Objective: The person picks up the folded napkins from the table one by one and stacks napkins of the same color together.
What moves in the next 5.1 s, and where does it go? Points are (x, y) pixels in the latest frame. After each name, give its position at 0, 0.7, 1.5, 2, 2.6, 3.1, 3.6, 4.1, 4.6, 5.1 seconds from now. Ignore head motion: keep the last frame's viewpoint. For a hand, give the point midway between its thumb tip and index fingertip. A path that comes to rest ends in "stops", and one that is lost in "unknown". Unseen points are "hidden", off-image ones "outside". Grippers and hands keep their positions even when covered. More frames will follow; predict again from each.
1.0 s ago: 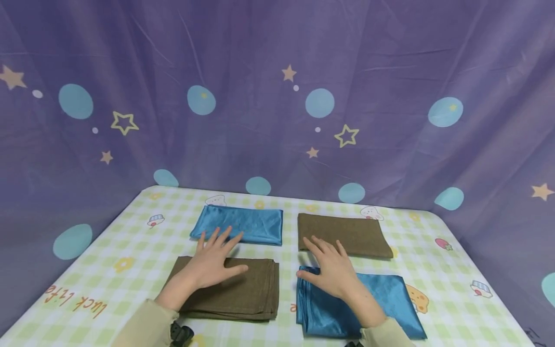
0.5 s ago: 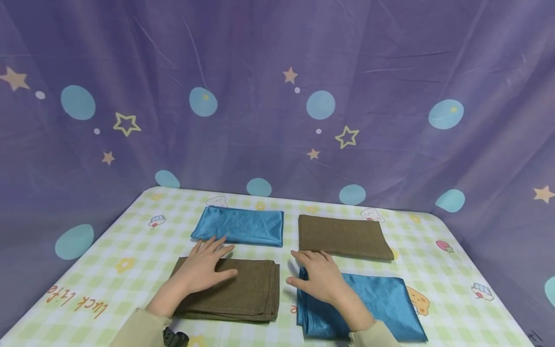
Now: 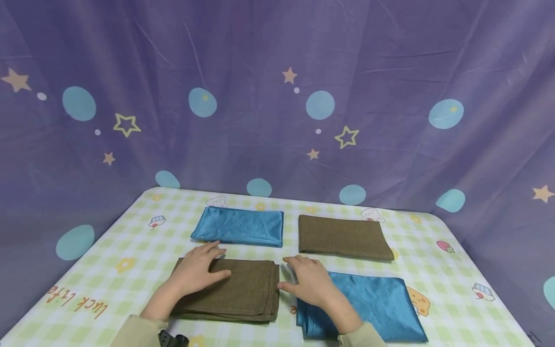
left hand: (222, 260) (211, 263) (200, 265) (193, 266) (188, 267) (188, 268) (188, 269) (187, 269) (186, 268) (187, 263)
right hand: (274, 271) (266, 273) (263, 272) (262, 271) (262, 268) (262, 270) (263, 271) (262, 271) stops

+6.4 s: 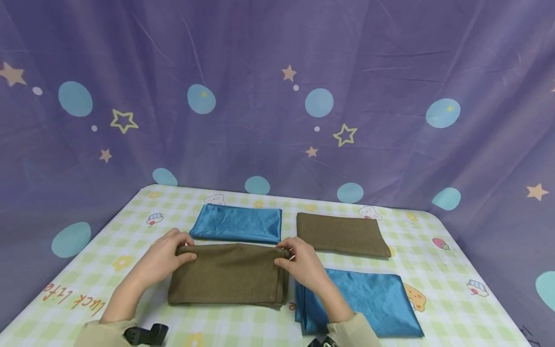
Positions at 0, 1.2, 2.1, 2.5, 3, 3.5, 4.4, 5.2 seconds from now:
folded brown napkin: (230, 275) (241, 266) (246, 254) (251, 247) (258, 243) (269, 240) (292, 238) (313, 236)
left hand: (190, 252) (199, 245) (203, 237) (207, 230) (214, 227) (227, 225) (252, 221) (273, 218)
right hand: (268, 254) (278, 247) (284, 242) (288, 235) (296, 229) (306, 226) (329, 225) (351, 222)

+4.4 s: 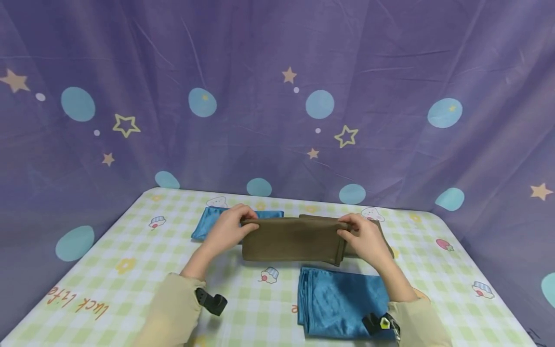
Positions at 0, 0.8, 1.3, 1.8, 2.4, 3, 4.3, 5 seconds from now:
folded brown napkin: (294, 240) (315, 237) (325, 235) (334, 235) (343, 236) (350, 234) stops
left hand: (253, 223) (275, 220) (286, 217) (294, 218) (301, 218) (307, 215) (306, 209) (303, 209)
right hand: (331, 227) (353, 223) (363, 221) (373, 220) (380, 218) (387, 217) (386, 216) (382, 215)

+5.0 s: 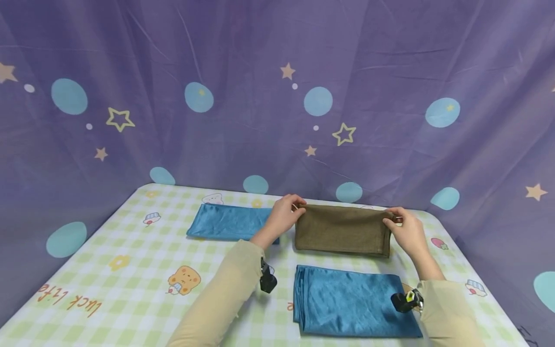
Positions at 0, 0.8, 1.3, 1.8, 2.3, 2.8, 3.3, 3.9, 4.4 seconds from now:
left hand: (300, 207) (298, 207) (297, 206) (296, 207) (294, 211) (293, 216) (294, 217) (293, 220) (292, 226)
right hand: (379, 214) (376, 214) (375, 215) (372, 215) (370, 216) (368, 218) (368, 222) (370, 223) (377, 232)

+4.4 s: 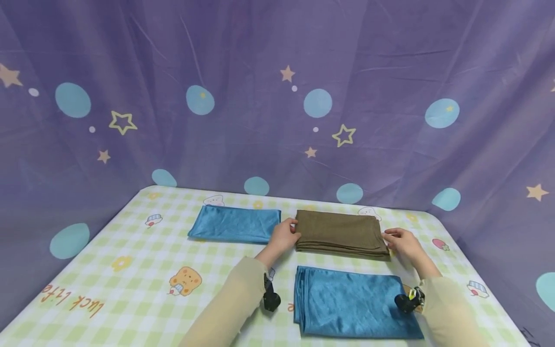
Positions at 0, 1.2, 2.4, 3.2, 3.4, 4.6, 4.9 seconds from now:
folded blue satin napkin: (354, 303) (354, 303) (354, 303) (355, 304) (354, 304) (348, 296) (344, 294)
left hand: (293, 228) (299, 256) (307, 272) (309, 274) (309, 274) (305, 264) (303, 261)
right hand: (378, 233) (382, 261) (382, 277) (380, 279) (380, 280) (379, 275) (376, 272)

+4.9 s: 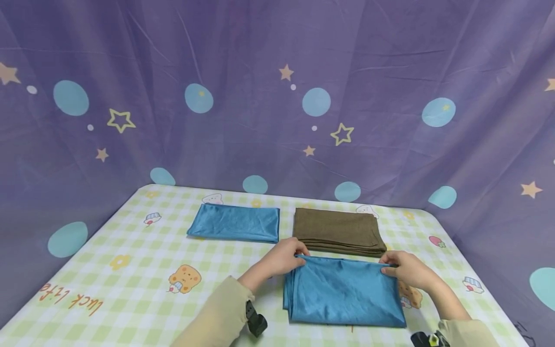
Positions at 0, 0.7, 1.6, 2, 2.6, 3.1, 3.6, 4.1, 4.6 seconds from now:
folded blue satin napkin: (343, 291) (335, 282) (319, 271) (313, 266) (304, 263) (296, 260) (288, 257) (279, 251) (271, 244)
left hand: (302, 259) (294, 251) (279, 242) (272, 238) (265, 235) (257, 233) (249, 230) (240, 225) (231, 219)
right hand: (374, 269) (367, 260) (353, 251) (347, 247) (340, 245) (331, 242) (322, 238) (312, 232) (303, 226)

